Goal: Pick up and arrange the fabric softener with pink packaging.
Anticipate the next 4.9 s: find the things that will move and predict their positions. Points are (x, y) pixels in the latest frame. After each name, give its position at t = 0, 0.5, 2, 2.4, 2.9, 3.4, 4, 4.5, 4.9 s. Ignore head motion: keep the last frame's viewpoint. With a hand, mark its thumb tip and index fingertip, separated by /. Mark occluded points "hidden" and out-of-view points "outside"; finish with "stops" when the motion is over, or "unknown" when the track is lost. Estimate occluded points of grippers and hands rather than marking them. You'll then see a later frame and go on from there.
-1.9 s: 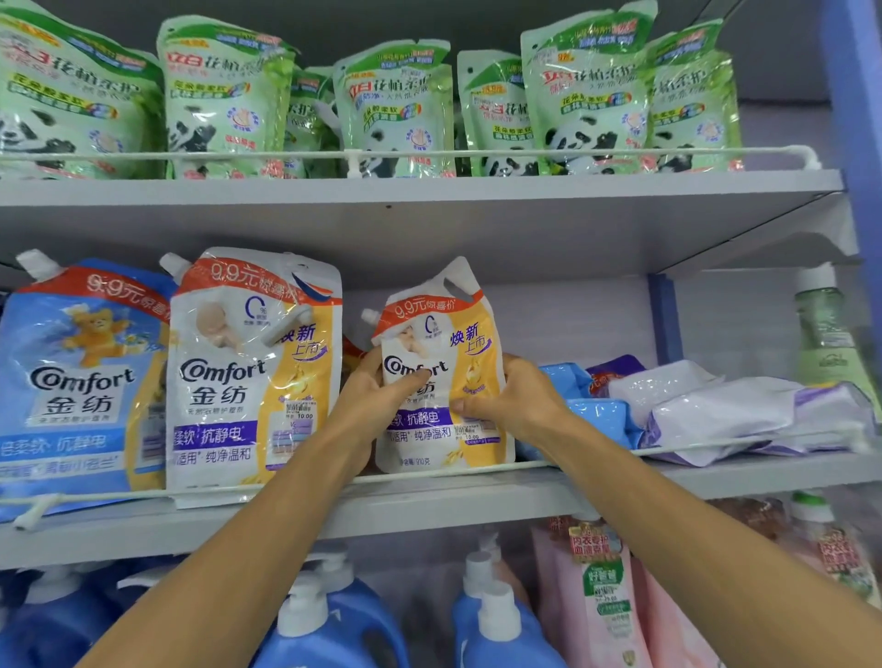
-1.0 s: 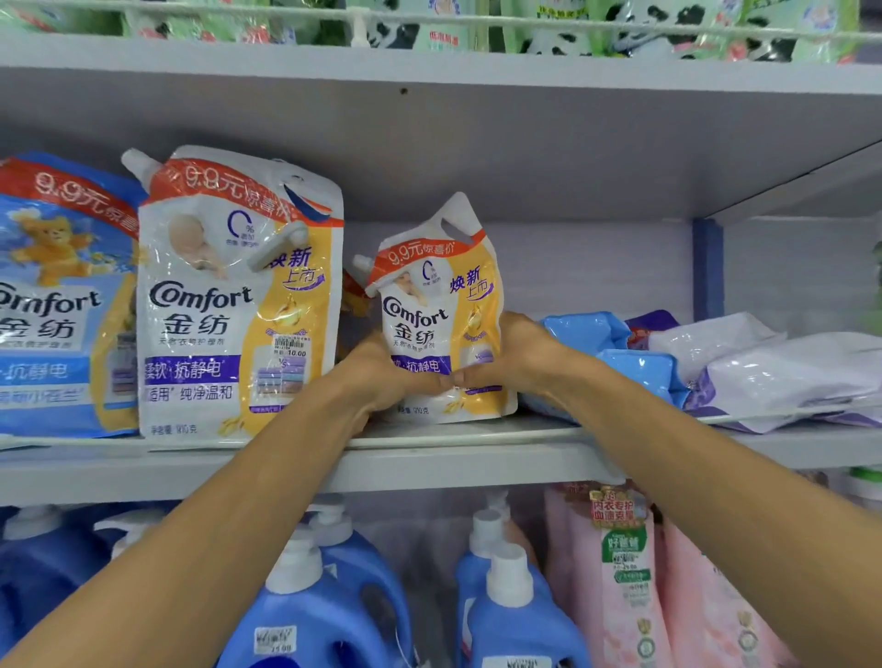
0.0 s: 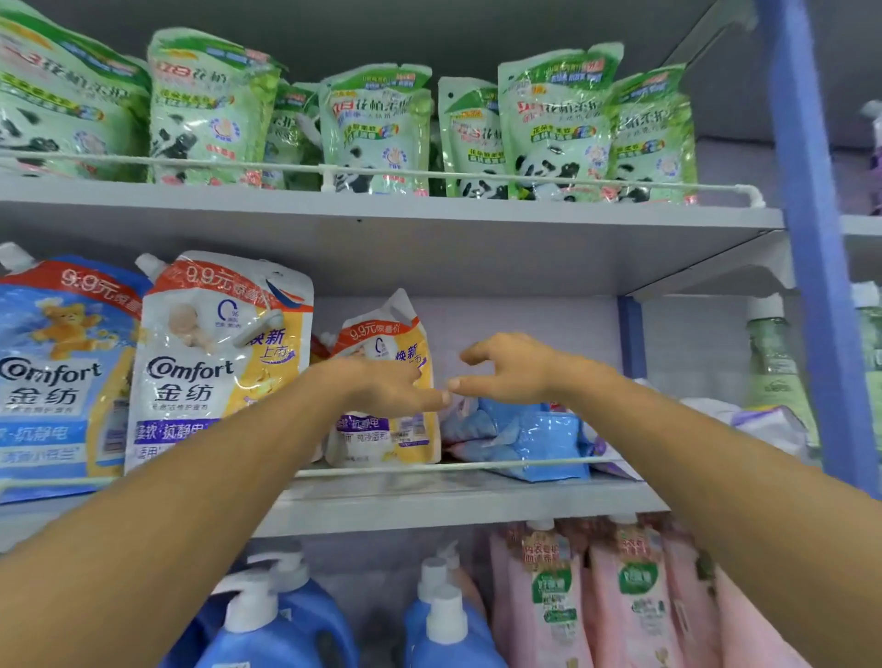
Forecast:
pink and blue Comfort softener pouch: (503, 417) (503, 417) (509, 432) (498, 435) (495, 446) (503, 438) (464, 356) (399, 386) (400, 388)
left hand: (453, 385)/(418, 373) (523, 385)/(489, 377) (521, 378)/(493, 412) (506, 401)/(468, 423) (501, 423)/(482, 431) (506, 430)/(488, 400) (467, 391)/(429, 306) (403, 422)/(385, 377) (397, 422)/(390, 397)
right hand: (450, 383)/(465, 358) (535, 390)/(543, 363) (512, 384)/(539, 404) (497, 389)/(542, 403) (496, 411)/(535, 426) (513, 420)/(534, 436) (468, 386)/(493, 358) (406, 421)/(418, 402) (409, 426)/(414, 412)

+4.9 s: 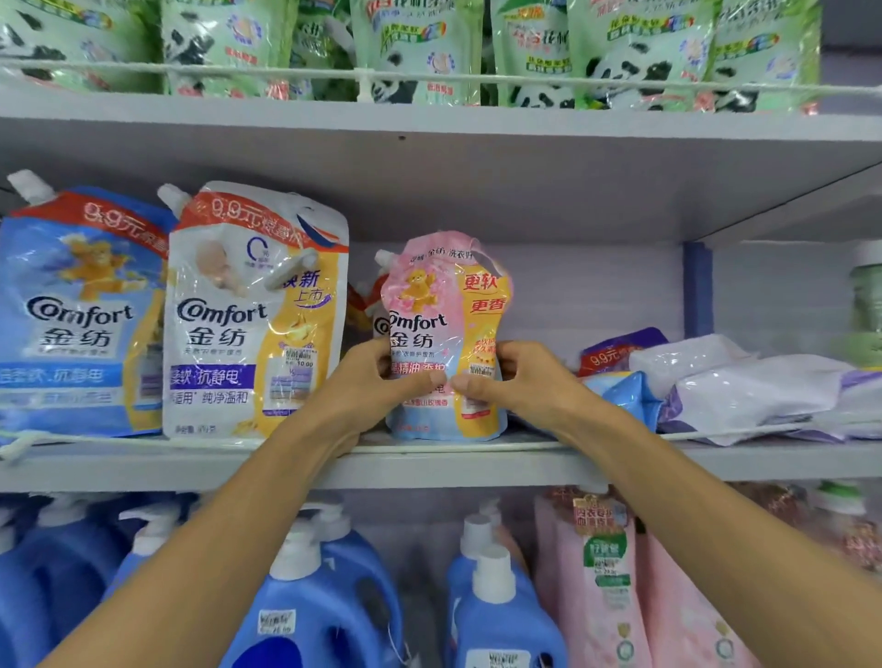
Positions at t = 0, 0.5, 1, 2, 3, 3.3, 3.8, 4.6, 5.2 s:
pink and blue Comfort softener pouch: (444, 337) (444, 337) (427, 338) (431, 325) stops
pink and blue Comfort softener pouch: (623, 397) (623, 397) (623, 397) (623, 397) (640, 411) (625, 406) (660, 370) (659, 433) (655, 426)
left hand: (441, 374)/(432, 347) (438, 373)/(431, 353) (425, 369)/(410, 347) (474, 374)/(421, 372) (576, 403)/(545, 409) (559, 393)/(529, 414) (584, 350)/(563, 383) (596, 381)/(509, 397) (589, 389)/(527, 410)
right hand: (453, 378)/(458, 364) (454, 375)/(455, 361) (432, 377)/(440, 363) (446, 386)/(469, 373) (577, 399)/(622, 393) (567, 388)/(581, 385) (592, 345)/(610, 352) (595, 372)/(636, 398) (594, 392)/(626, 414)

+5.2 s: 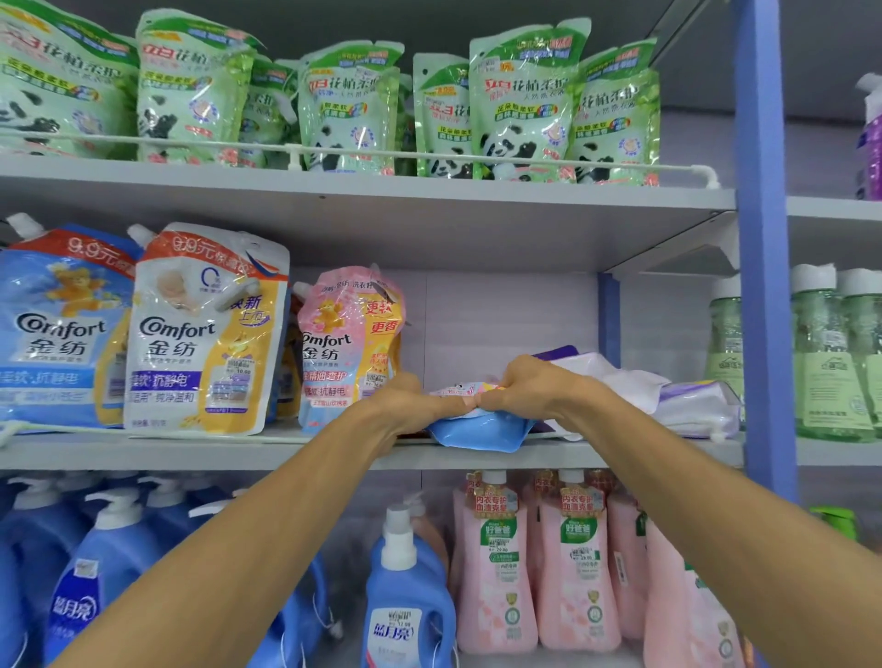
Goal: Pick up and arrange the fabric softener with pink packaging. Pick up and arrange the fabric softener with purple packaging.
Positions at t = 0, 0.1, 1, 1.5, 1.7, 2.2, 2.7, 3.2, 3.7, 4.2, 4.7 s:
pink and blue Comfort softener pouch: (478, 419) (474, 409) (474, 330) (459, 349) (457, 346) (423, 345) (356, 344) (357, 344) (403, 344) (459, 348) (447, 351)
left hand: (474, 395)/(434, 412) (475, 398)/(452, 415) (470, 357)/(452, 330) (453, 374)/(447, 356) (449, 374)/(444, 355) (412, 373)/(409, 351) (343, 365)/(344, 356) (346, 370)/(347, 375) (393, 372)/(397, 367) (452, 373)/(450, 359) (440, 375)/(437, 364)
right hand: (477, 397)/(503, 415) (478, 394)/(500, 419) (467, 367)/(480, 345) (449, 378)/(468, 356) (454, 379)/(469, 358) (426, 375)/(431, 361) (355, 371)/(366, 361) (353, 369)/(355, 364) (403, 368)/(403, 365) (457, 369)/(458, 362) (442, 373)/(443, 363)

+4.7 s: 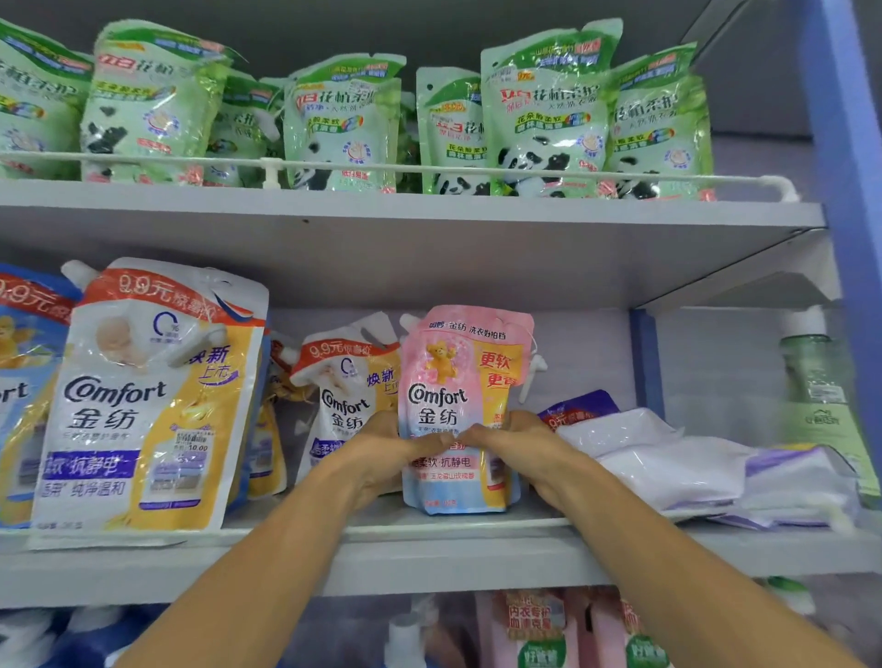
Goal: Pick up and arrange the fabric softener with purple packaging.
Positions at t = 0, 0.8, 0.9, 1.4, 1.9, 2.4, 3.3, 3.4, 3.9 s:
purple Comfort softener pouch: (606, 427) (606, 427) (606, 427) (606, 427) (606, 427) (597, 421) (622, 421) (626, 423) (671, 500)
left hand: (455, 440)/(451, 424) (446, 453)/(415, 452) (456, 461)/(419, 455) (583, 472)/(532, 488) (614, 430)/(571, 460) (604, 445)/(578, 443) (612, 418)/(579, 434) (612, 417)/(581, 434) (652, 438)/(609, 482)
right hand: (458, 436)/(458, 422) (455, 452)/(479, 453) (454, 460)/(478, 458) (665, 448)/(664, 416) (674, 415)/(676, 388) (610, 436)/(628, 431) (644, 410)/(713, 417) (652, 407)/(726, 416) (697, 468)/(749, 481)

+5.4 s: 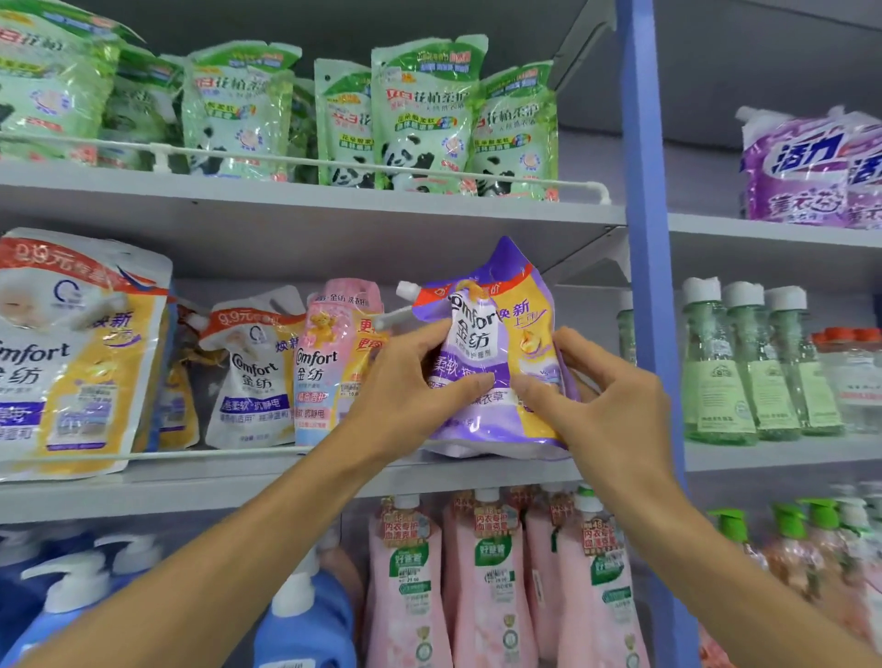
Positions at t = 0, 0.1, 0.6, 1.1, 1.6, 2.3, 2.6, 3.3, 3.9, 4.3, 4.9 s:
purple Comfort softener pouch: (493, 355) (488, 339) (327, 345) (270, 356) (249, 358) stops
purple Comfort softener pouch: hidden hidden hidden hidden hidden hidden hidden (481, 434) (477, 400) (481, 425) (472, 454)
left hand: (486, 378)/(480, 338) (476, 373)/(469, 322) (307, 372)/(281, 386) (263, 394)/(271, 399) (241, 389)/(226, 382) (238, 375)/(202, 393) (333, 381)/(297, 397) (473, 421)/(459, 433) (470, 393)/(455, 418) (477, 393)/(444, 417) (480, 444)/(435, 449)
right hand: (514, 385)/(543, 331) (504, 385)/(546, 326) (329, 359)/(343, 365) (283, 388)/(295, 389) (248, 416)/(281, 414) (277, 385)/(306, 403) (328, 403)/(367, 412) (501, 416)/(536, 424) (500, 380)/(543, 390) (494, 384)/(556, 398) (481, 450)/(539, 457)

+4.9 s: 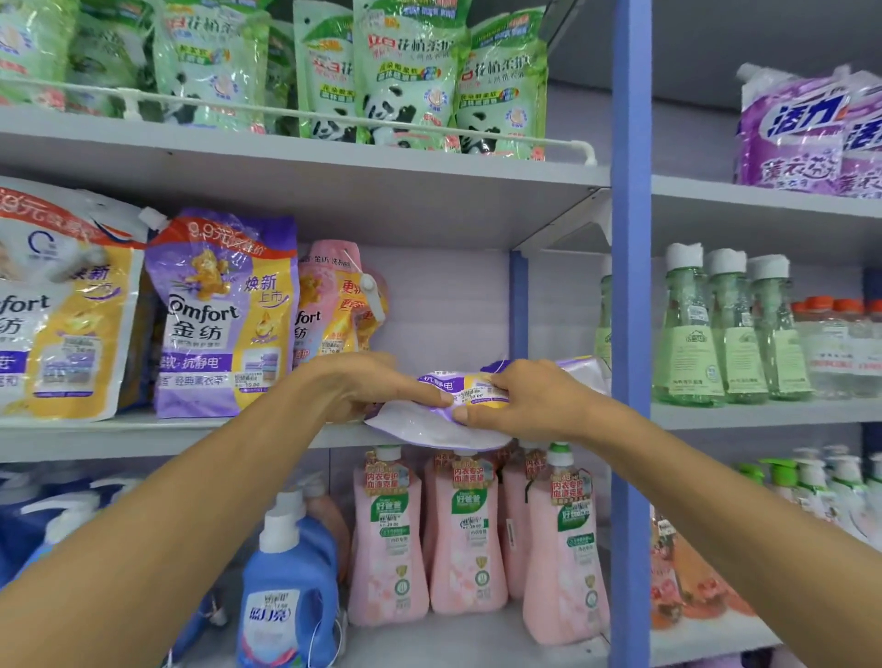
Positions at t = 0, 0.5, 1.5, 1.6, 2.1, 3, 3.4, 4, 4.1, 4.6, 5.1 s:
purple Comfort softener pouch: (448, 410) (447, 406) (464, 309) (465, 320) (436, 309) (387, 320) (360, 318) (352, 315) stops
purple Comfort softener pouch: (582, 375) (582, 375) (582, 375) (582, 375) (582, 375) (582, 375) (582, 375) (582, 375) (582, 375) (582, 375) (548, 391)
left hand: (453, 400)/(414, 406) (451, 378)/(404, 392) (423, 319)/(433, 267) (427, 319)/(429, 276) (413, 320)/(411, 309) (381, 348)/(372, 333) (354, 355)/(342, 337) (329, 369)/(283, 354) (329, 384)/(281, 365) (473, 388)/(454, 348) (517, 380)/(480, 396)
right hand: (454, 405)/(510, 414) (466, 373)/(523, 379) (464, 332)/(469, 319) (468, 338)/(472, 330) (457, 316)/(452, 306) (402, 349)/(403, 349) (379, 351)/(380, 352) (380, 367)/(393, 356) (385, 385)/(400, 367) (475, 393)/(494, 346) (521, 379)/(542, 372)

